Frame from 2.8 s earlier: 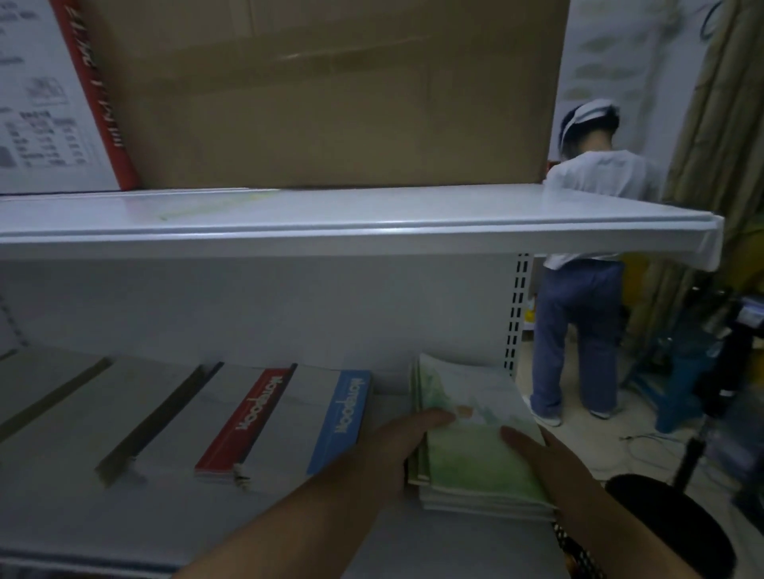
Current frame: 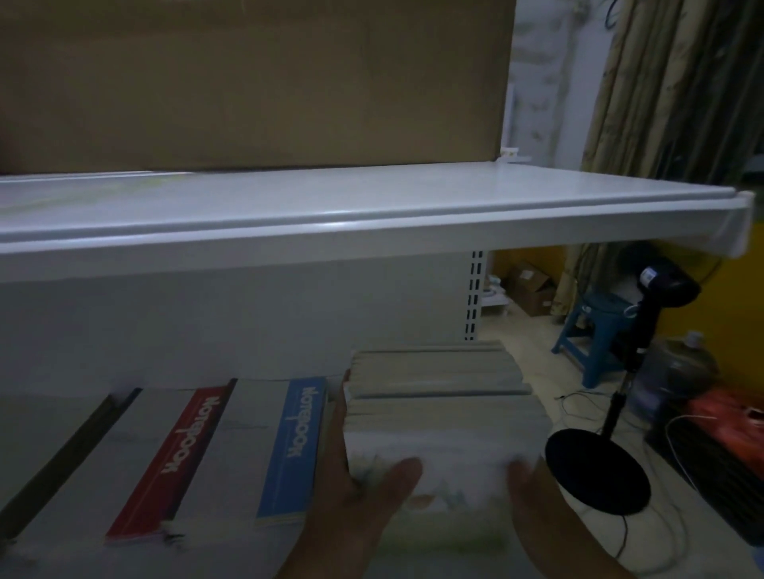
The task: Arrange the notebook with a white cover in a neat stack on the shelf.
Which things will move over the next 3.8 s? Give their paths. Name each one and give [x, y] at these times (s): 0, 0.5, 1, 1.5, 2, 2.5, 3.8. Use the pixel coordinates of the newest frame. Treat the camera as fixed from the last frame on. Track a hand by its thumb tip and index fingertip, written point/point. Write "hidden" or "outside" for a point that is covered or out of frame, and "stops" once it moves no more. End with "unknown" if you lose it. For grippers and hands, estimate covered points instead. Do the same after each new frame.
stack of white and green notebooks: [442, 460] [439, 456] [438, 454] [443, 451] [449, 428] stops

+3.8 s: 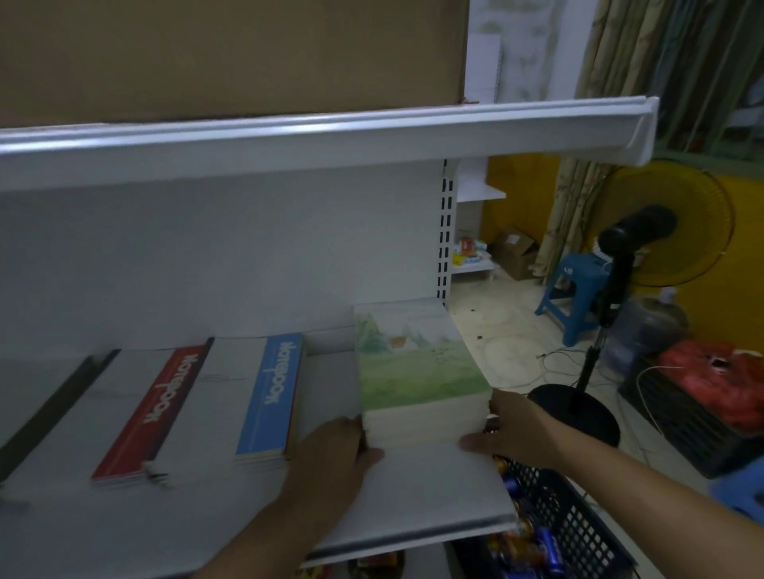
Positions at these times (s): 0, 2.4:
left hand: [384, 432]/[366, 429] [351, 331]/[339, 330]
right hand: [457, 444]/[453, 401] [435, 329]/[432, 357]

